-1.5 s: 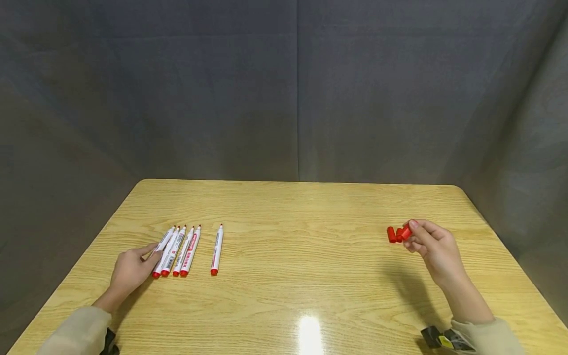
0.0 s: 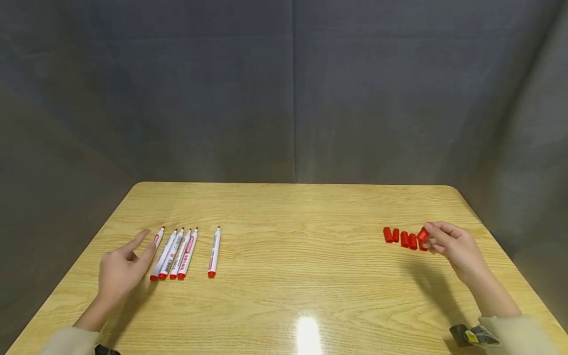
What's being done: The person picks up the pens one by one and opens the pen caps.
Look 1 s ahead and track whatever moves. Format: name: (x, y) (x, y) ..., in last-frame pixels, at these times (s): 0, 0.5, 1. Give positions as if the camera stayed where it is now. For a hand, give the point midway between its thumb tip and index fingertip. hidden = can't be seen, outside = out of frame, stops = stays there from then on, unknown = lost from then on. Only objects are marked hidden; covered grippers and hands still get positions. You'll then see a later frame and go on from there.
red marker cap: (423, 234) (428, 236) (434, 239)

